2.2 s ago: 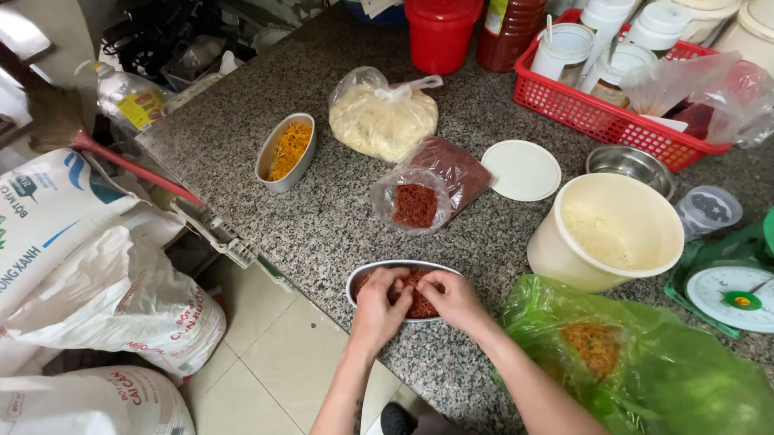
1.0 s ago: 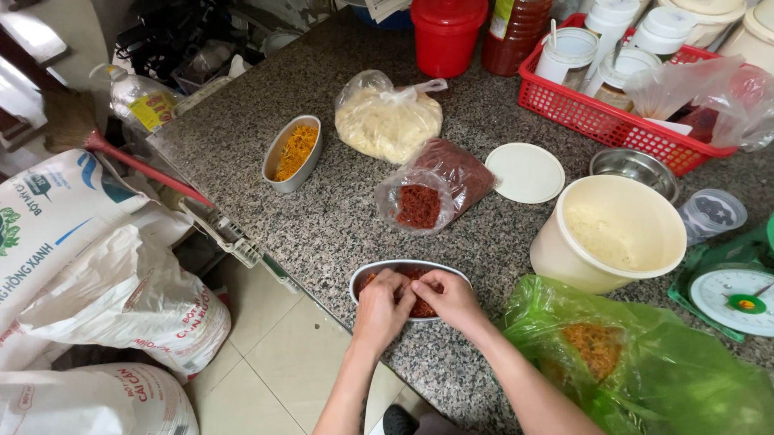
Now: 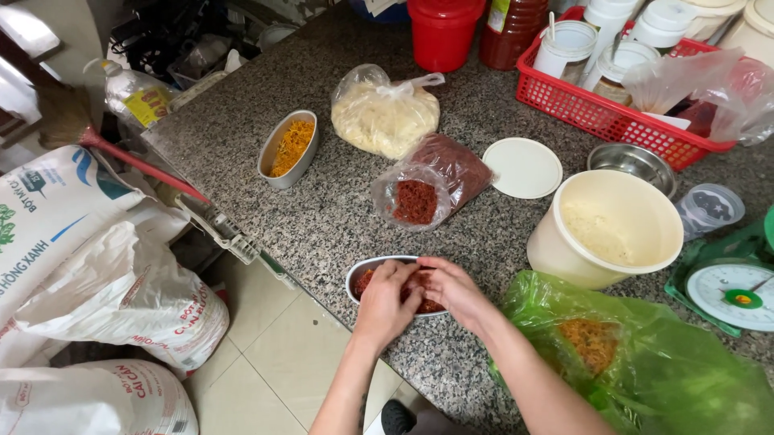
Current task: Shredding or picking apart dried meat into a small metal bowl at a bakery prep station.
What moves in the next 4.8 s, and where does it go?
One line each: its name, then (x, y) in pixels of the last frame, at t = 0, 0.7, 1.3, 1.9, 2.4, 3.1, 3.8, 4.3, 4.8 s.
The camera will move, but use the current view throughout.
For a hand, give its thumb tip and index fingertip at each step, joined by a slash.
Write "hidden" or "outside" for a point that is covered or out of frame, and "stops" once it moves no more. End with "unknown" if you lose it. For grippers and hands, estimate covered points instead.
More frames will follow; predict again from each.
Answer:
left hand: (418, 293)/(417, 271) (415, 292)/(414, 284) (393, 278)/(399, 273) (406, 281)/(410, 264) (392, 275)/(401, 264) (410, 281)/(410, 262) (401, 283)/(406, 282) (397, 282)/(399, 285) (409, 292)/(409, 279)
right hand: (428, 275)/(418, 260) (421, 281)/(414, 271) (426, 277)/(421, 272) (416, 284)/(412, 282) (419, 287)/(413, 285) (421, 285)/(415, 284) (424, 281)/(423, 282) (418, 282)/(415, 283) (425, 273)/(422, 273)

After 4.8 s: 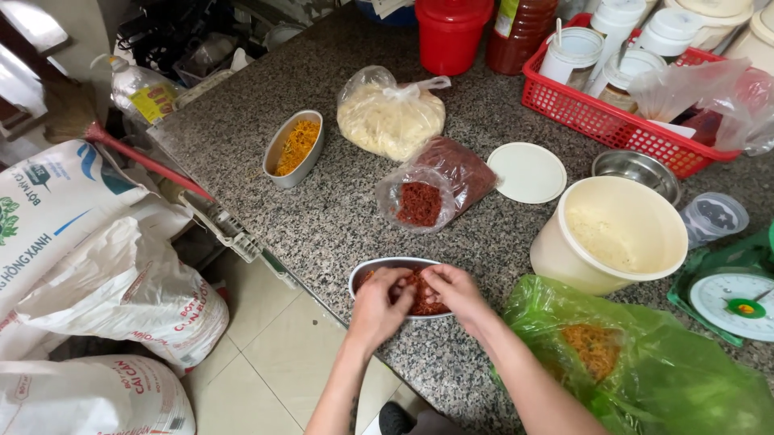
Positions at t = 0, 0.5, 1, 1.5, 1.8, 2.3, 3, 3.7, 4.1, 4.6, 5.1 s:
right hand: (428, 274)/(424, 274) (422, 277)/(418, 276) (419, 282)/(413, 285) (416, 282)/(410, 284) (422, 279)/(418, 274) (417, 285)/(413, 282) (417, 286)/(415, 281) (417, 287)/(414, 285) (415, 287)/(412, 283) (418, 283)/(415, 279) (436, 267)/(429, 268)

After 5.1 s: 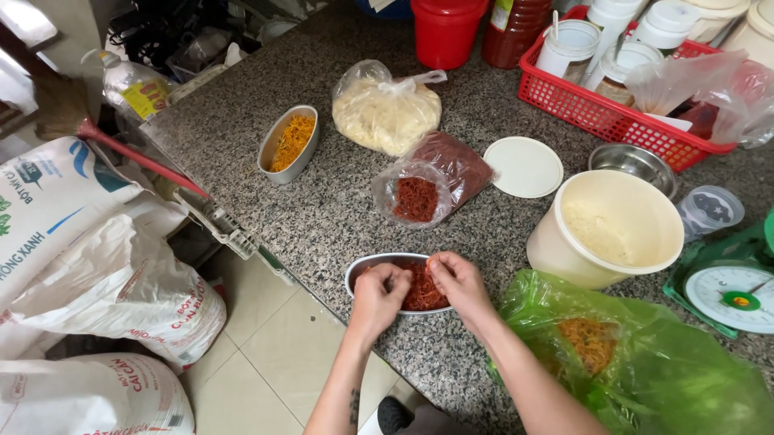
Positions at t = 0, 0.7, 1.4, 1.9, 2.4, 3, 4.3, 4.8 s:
left hand: (407, 281)/(409, 283) (415, 285)/(415, 285) (395, 283)/(399, 284) (425, 292)/(421, 268) (401, 274)/(408, 269) (401, 280)/(403, 285) (413, 280)/(414, 275) (411, 278)/(416, 274)
right hand: (433, 262)/(426, 263) (417, 279)/(414, 274) (427, 281)/(426, 284) (428, 269)/(417, 258) (421, 269)/(417, 266) (424, 271)/(420, 273) (426, 271)/(416, 258) (419, 273)/(416, 267)

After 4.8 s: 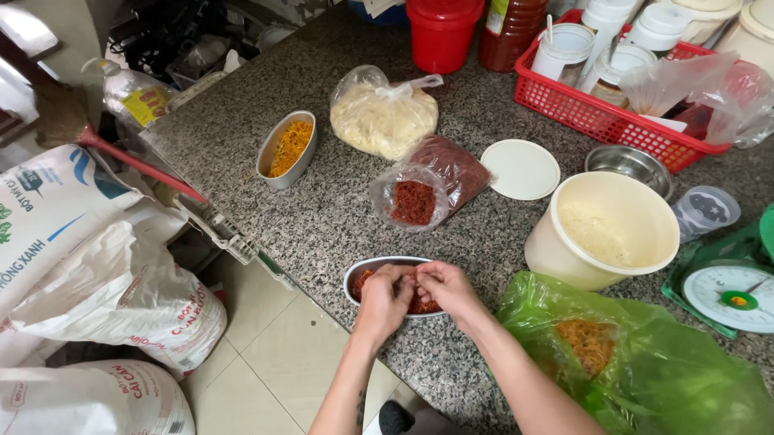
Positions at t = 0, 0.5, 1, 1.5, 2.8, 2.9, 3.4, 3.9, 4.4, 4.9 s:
left hand: (412, 283)/(417, 279) (405, 276)/(410, 279) (403, 277)/(405, 278) (407, 291)/(406, 282) (415, 293)/(414, 274) (420, 295)/(420, 278) (402, 279)/(408, 276) (415, 289)/(414, 277) (406, 292)/(408, 280) (399, 278)/(401, 285)
right hand: (420, 278)/(417, 272) (417, 277)/(415, 271) (416, 280)/(409, 285) (415, 286)/(415, 285) (428, 280)/(420, 260) (424, 279)/(416, 258) (423, 274)/(415, 265) (423, 280)/(415, 266) (426, 276)/(418, 265) (415, 284)/(417, 277)

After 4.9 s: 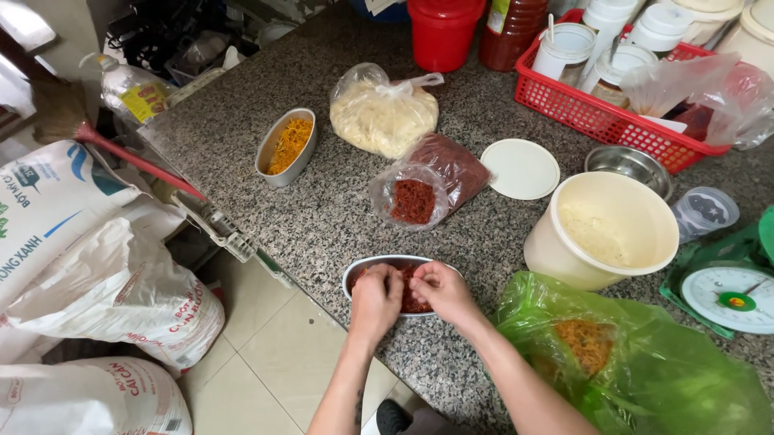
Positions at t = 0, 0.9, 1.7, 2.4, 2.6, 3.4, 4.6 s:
left hand: (399, 276)/(401, 283) (402, 275)/(405, 282) (398, 280)/(398, 286) (398, 285)/(399, 288) (407, 287)/(408, 275) (408, 290)/(406, 284) (402, 283)/(404, 289)

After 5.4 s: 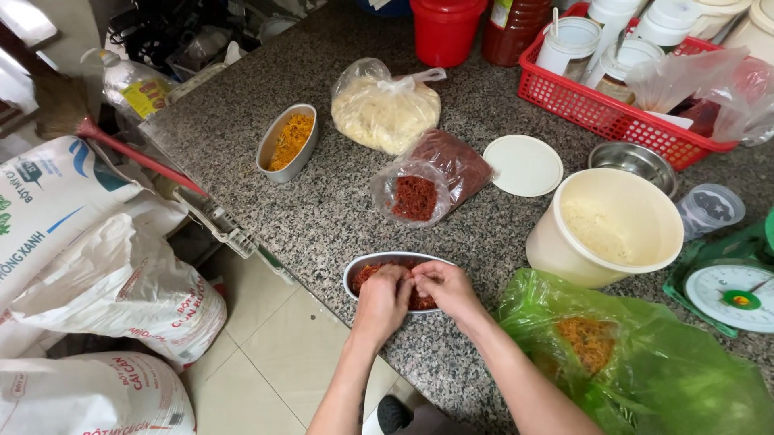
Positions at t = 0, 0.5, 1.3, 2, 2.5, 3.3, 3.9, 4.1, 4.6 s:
red shredded dried meat portion: (411, 285) (411, 286) (410, 286) (410, 286) (405, 283) (402, 278) (404, 284) (407, 280) (408, 301)
left hand: (410, 284)/(410, 285) (406, 284)/(409, 284) (405, 283)/(411, 290) (408, 284)/(410, 281) (374, 280)/(374, 277) (360, 277)/(365, 271) (390, 279)/(388, 278) (391, 282)/(393, 278) (377, 239)/(377, 225)
right hand: (416, 278)/(416, 272) (416, 278)/(414, 275) (413, 279)/(412, 275) (419, 275)/(413, 280) (435, 272)/(424, 265) (435, 268)/(429, 265) (409, 275)/(409, 277) (414, 271)/(412, 281) (449, 228)/(444, 217)

